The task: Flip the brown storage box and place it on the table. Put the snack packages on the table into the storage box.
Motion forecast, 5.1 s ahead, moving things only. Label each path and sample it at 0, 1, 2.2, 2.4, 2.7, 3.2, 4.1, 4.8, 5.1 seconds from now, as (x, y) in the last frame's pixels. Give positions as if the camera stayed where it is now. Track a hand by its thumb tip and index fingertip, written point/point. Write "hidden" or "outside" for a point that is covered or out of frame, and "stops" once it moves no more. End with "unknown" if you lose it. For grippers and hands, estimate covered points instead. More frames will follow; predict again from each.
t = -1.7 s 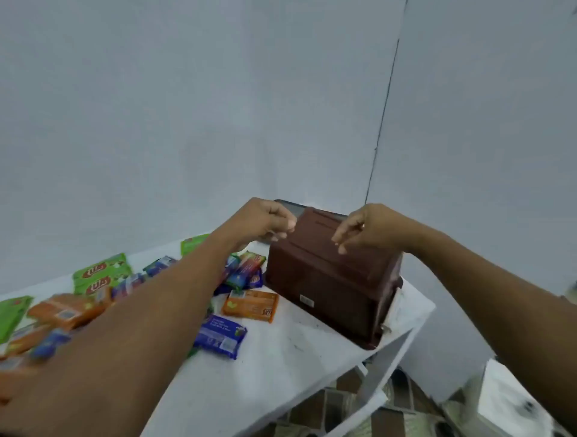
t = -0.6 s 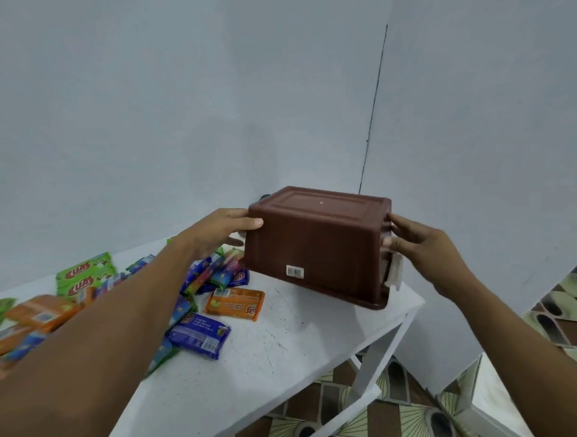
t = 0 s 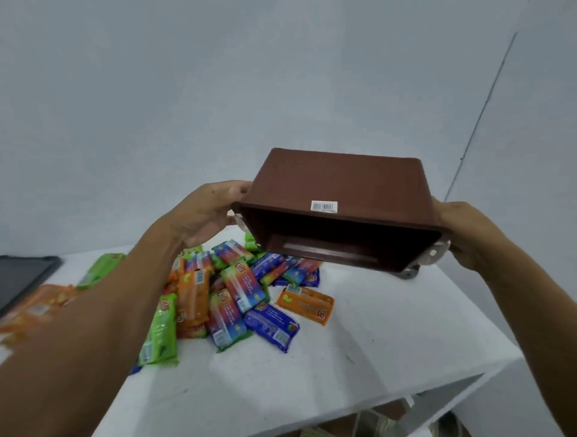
brown storage box: (338, 212) (199, 332) (199, 375) (200, 369) (201, 362) (205, 364) stops
orange snack package: hidden hidden (64, 302) (64, 302) (64, 302) (64, 302) hidden (69, 308) (68, 322)
green snack package: (160, 330) (160, 330) (160, 330) (160, 330) (160, 330) (160, 330) (160, 330) (136, 297) (137, 293)
left hand: (247, 185)/(264, 189) (67, 268)/(98, 303) (86, 309)/(100, 345) (86, 308)/(92, 358) (87, 305)/(94, 352) (90, 304)/(87, 325) (55, 312)/(61, 311) (36, 351)/(76, 302) (45, 342)/(72, 305)
right hand: (409, 195)/(411, 224) (287, 251)/(278, 279) (281, 296)/(272, 307) (282, 293)/(273, 307) (278, 287)/(271, 300) (272, 280)/(280, 280) (125, 286)/(120, 286) (147, 301)/(150, 288) (148, 301)/(150, 293)

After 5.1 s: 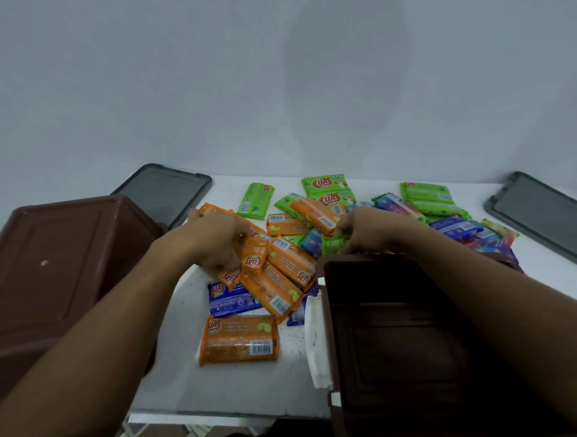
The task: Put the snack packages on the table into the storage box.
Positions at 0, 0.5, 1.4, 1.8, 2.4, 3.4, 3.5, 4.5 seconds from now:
orange snack package: (251, 251) (304, 220) (375, 325) (368, 335) (366, 330) (368, 319) (370, 320) (367, 315)
green snack package: (335, 243) (367, 212) (472, 315) (443, 321) (430, 328) (424, 318) (425, 319) (432, 318)
left hand: (240, 268)/(252, 235) (306, 243)/(302, 207) (395, 308)/(387, 313) (383, 333)/(382, 318) (384, 317)/(383, 302) (370, 340)/(357, 315) (369, 340)/(354, 322) (313, 218)/(312, 220)
right hand: (340, 253)/(335, 243) (385, 206)/(382, 196) (495, 342)/(495, 314) (456, 343)/(441, 310) (453, 352)/(435, 309) (451, 340)/(437, 308) (452, 343)/(439, 311) (353, 227)/(353, 226)

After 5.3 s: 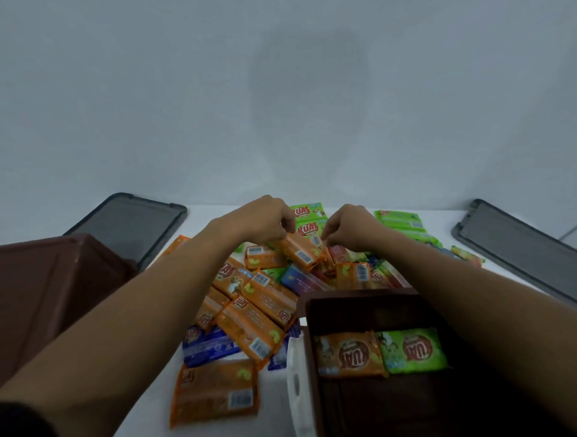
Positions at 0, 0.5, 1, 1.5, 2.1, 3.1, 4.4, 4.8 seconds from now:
orange snack package: (300, 250) (309, 253) (288, 251) (346, 243) (380, 377) (364, 422) (369, 431) (369, 431)
orange snack package: (354, 275) (346, 275) (353, 266) (403, 237) (451, 363) (433, 411) (444, 423) (444, 423)
left hand: (284, 229)/(292, 230) (293, 258)/(317, 241) (296, 248)/(302, 239) (355, 269)/(339, 241) (394, 390)/(376, 360) (374, 422)/(373, 386) (381, 294)/(375, 294) (317, 284)/(316, 284)
right hand: (325, 241)/(323, 238) (351, 287)/(330, 265) (364, 275)/(356, 255) (412, 242)/(413, 237) (465, 379)/(415, 336) (434, 420)/(410, 394) (403, 284)/(402, 282) (333, 286)/(334, 285)

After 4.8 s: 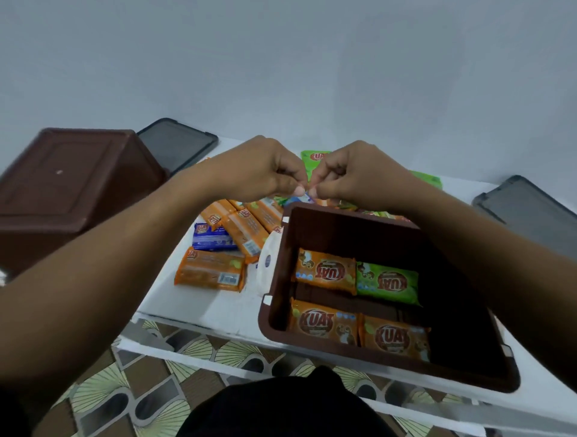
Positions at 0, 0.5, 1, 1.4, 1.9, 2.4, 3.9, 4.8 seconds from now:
orange snack package: (217, 212) (217, 212) (220, 213) (214, 197) (206, 141) (315, 191) (329, 273) (330, 272)
orange snack package: (246, 234) (246, 234) (249, 237) (264, 224) (269, 175) (370, 211) (388, 283) (387, 279)
left hand: (301, 189)/(301, 191) (223, 187)/(229, 189) (221, 199)/(194, 184) (215, 190)/(201, 181) (206, 128)/(224, 128) (319, 234)/(313, 183) (324, 287)/(339, 256) (340, 267)/(336, 271)
right hand: (314, 192)/(315, 191) (256, 200)/(251, 203) (219, 243)/(241, 223) (237, 215)/(247, 213) (264, 165)/(252, 164) (347, 236)/(350, 188) (398, 301)/(387, 266) (391, 274)/(379, 264)

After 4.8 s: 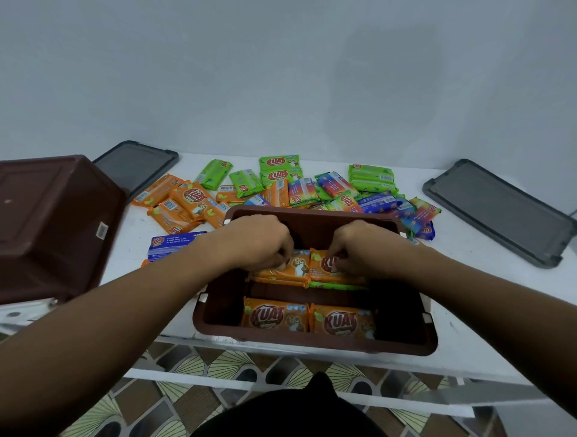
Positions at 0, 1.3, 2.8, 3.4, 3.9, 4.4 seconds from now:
blue snack package: (174, 245) (174, 245) (198, 197) (257, 189) (266, 265) (278, 303)
orange snack package: (215, 213) (215, 213) (239, 175) (319, 190) (350, 258) (347, 308)
left hand: (284, 261)/(282, 265) (181, 231)/(183, 233) (196, 219)/(197, 190) (254, 195)/(243, 201) (280, 263)/(284, 255) (294, 300)/(301, 297)
right hand: (333, 262)/(323, 254) (216, 210)/(219, 206) (237, 175)/(238, 173) (319, 190)/(314, 187) (351, 250)/(336, 246) (349, 298)/(331, 293)

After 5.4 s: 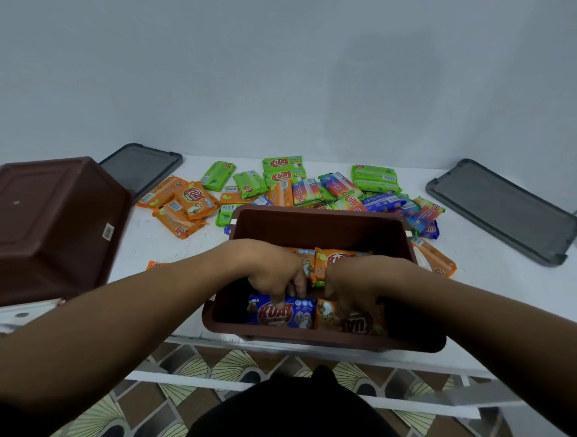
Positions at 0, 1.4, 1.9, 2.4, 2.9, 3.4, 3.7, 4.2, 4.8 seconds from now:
orange snack package: (161, 192) (161, 192) (160, 192) (164, 163) (228, 165) (280, 217) (289, 246) (298, 268) (289, 258)
orange snack package: (196, 199) (196, 199) (191, 198) (200, 175) (281, 167) (338, 216) (346, 235) (340, 265) (341, 260)
left hand: (281, 303)/(304, 294) (158, 171)/(162, 177) (162, 197)/(152, 195) (160, 174)/(163, 162) (231, 178)/(241, 155) (286, 244)/(301, 209) (295, 269)/(311, 237) (293, 280)/(314, 245) (284, 269)/(280, 257)
right hand: (335, 317)/(338, 305) (207, 189)/(210, 191) (172, 204)/(190, 191) (192, 183)/(199, 167) (281, 186)/(275, 159) (339, 236)/(327, 203) (347, 261)/(334, 228) (341, 276)/(322, 247) (343, 271)/(332, 242)

